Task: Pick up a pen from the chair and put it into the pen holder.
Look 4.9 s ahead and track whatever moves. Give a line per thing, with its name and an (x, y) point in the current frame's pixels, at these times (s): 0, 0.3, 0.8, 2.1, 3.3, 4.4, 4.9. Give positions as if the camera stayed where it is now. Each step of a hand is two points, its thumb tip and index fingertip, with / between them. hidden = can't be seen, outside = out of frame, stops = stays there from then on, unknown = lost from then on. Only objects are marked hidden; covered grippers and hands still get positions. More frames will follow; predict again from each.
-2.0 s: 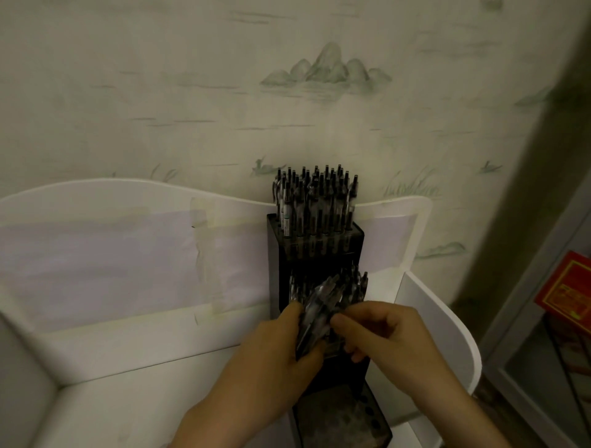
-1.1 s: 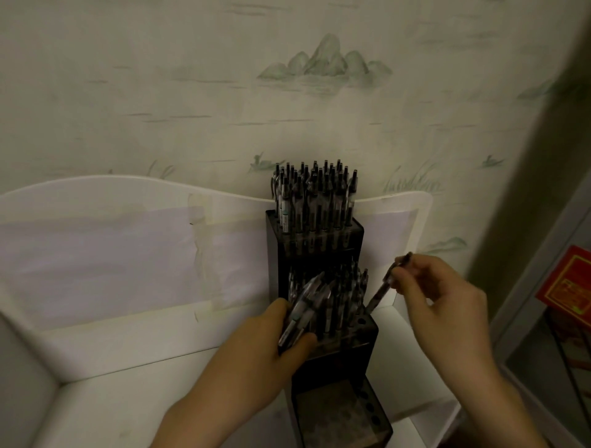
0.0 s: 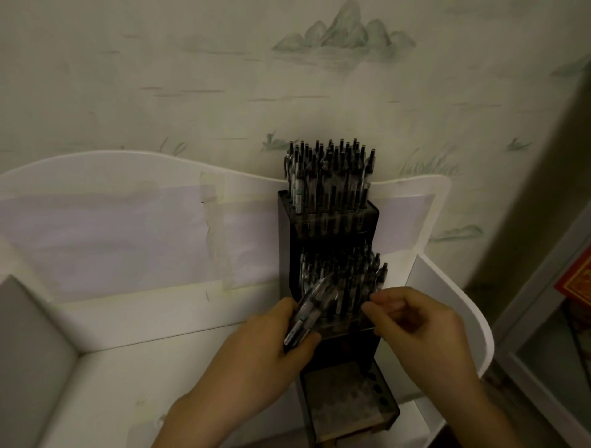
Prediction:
bunch of black pens: (310, 312) (307, 336) (275, 359) (274, 368) (278, 366) (299, 374) (303, 375)
black gel pen: hidden hidden (334, 327) (312, 367) (309, 374) hidden hidden
left hand: (321, 338)/(310, 335) (319, 361)/(301, 354) (284, 375)/(275, 374) (286, 387)/(276, 385) (287, 379)/(283, 381) (307, 391)/(301, 388) (317, 397)/(307, 398)
right hand: (367, 307)/(371, 299) (336, 329)/(326, 320) (362, 316)/(355, 309) (320, 356)/(321, 345) (359, 336)/(355, 325) (330, 364)/(325, 349) (353, 356)/(342, 344)

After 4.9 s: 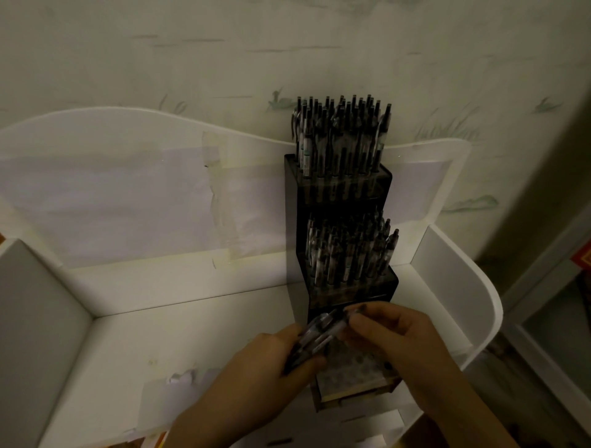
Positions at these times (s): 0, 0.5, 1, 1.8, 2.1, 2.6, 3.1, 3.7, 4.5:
bunch of black pens: (309, 338) (298, 340) (296, 342) (304, 339) (311, 340) hidden hidden hidden hidden
black gel pen: (332, 331) (368, 315) (343, 332) (340, 333) hidden hidden hidden hidden hidden
black gel pen: hidden hidden hidden hidden hidden (325, 340) (388, 306) (359, 326) hidden
left hand: (323, 359)/(313, 359) (311, 350)/(298, 357) (310, 354)/(297, 359) (315, 352)/(303, 356) (321, 355)/(309, 357) (335, 354)/(322, 355) (326, 347)/(318, 331) (324, 350)/(313, 304) (348, 366)/(342, 326)
right hand: (360, 320)/(349, 309) (380, 309)/(376, 293) (349, 324)/(347, 310) (343, 324)/(343, 315) (346, 324)/(347, 311) (337, 335)/(333, 324) (408, 299)/(407, 288) (364, 321)/(359, 307) (378, 357)/(372, 316)

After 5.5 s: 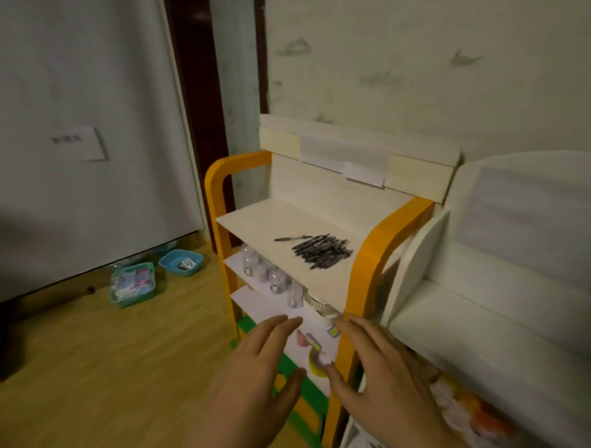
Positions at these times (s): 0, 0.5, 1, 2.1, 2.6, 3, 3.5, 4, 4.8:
bunch of black pens: hidden hidden hidden (325, 238) (325, 237) (325, 233) (326, 230) (318, 226) (325, 184)
left hand: (309, 370)/(308, 320) (195, 314)/(180, 275) (251, 234)/(249, 206) (335, 247)/(326, 233) (331, 248)/(327, 237) (329, 243)/(325, 235) (325, 236)/(322, 232) (315, 233)/(315, 226) (324, 194)/(322, 190)
right hand: (325, 369)/(329, 317) (243, 301)/(255, 265) (279, 237)/(289, 218) (326, 227)/(343, 220) (330, 227)/(345, 220) (331, 227)/(345, 222) (331, 226)/(345, 221) (327, 224)/(341, 219) (329, 193)/(347, 184)

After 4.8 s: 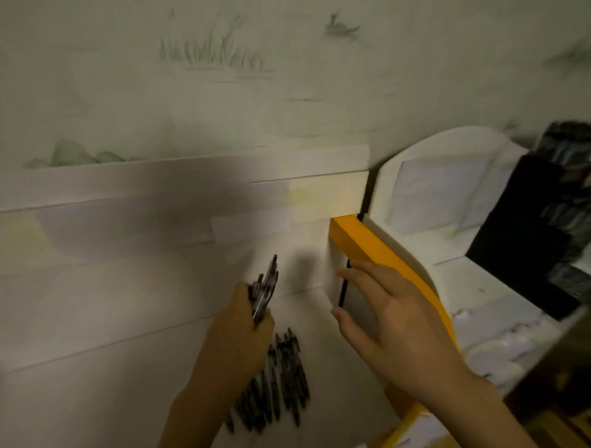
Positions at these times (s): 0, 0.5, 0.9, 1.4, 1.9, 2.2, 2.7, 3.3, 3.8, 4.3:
bunch of black pens: (264, 289) (587, 259) outside outside outside outside outside outside outside outside
left hand: (270, 307)/(267, 304) (579, 276)/(579, 278) outside outside outside outside outside outside outside outside
right hand: (338, 310)/(342, 270) outside outside outside outside outside outside (585, 254)/outside outside outside

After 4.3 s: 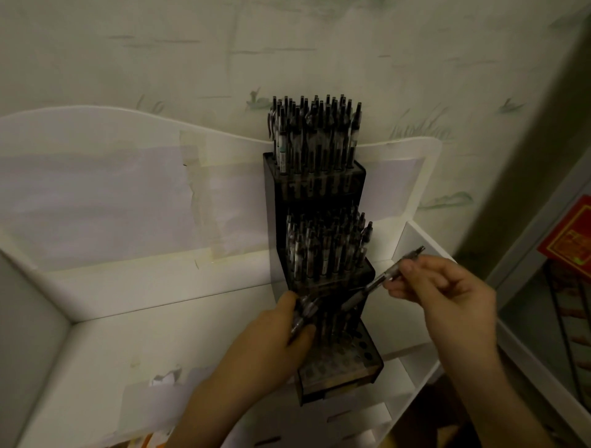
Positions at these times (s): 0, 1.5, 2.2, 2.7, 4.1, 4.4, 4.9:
bunch of black pens: (304, 315) (297, 323) (260, 319) (255, 315) (284, 313) (279, 310) (274, 312)
black gel pen: hidden hidden (328, 296) (305, 329) hidden hidden hidden
black gel pen: hidden hidden hidden hidden (327, 306) (333, 313) (311, 336)
left hand: (314, 324)/(309, 310) (312, 331)/(306, 317) (272, 331)/(264, 314) (265, 329)/(259, 310) (293, 322)/(293, 323) (285, 317)/(287, 304) (282, 320)/(277, 322)
right hand: (403, 270)/(401, 266) (305, 318)/(310, 319) (350, 280)/(345, 274) (308, 319)/(308, 309) (356, 293)/(354, 280) (339, 307)/(342, 291) (312, 332)/(317, 316)

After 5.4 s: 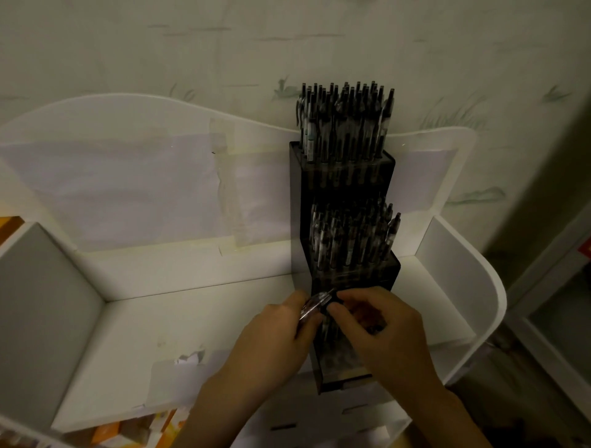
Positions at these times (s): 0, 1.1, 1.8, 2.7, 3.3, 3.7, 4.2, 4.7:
black gel pen: (317, 304) (356, 323) hidden hidden hidden hidden hidden hidden
left hand: (323, 311)/(317, 312) (334, 315)/(313, 277) (352, 361)/(323, 309) unknown
right hand: (332, 308)/(336, 296) (352, 316)/(356, 314) (365, 354)/(352, 300) unknown

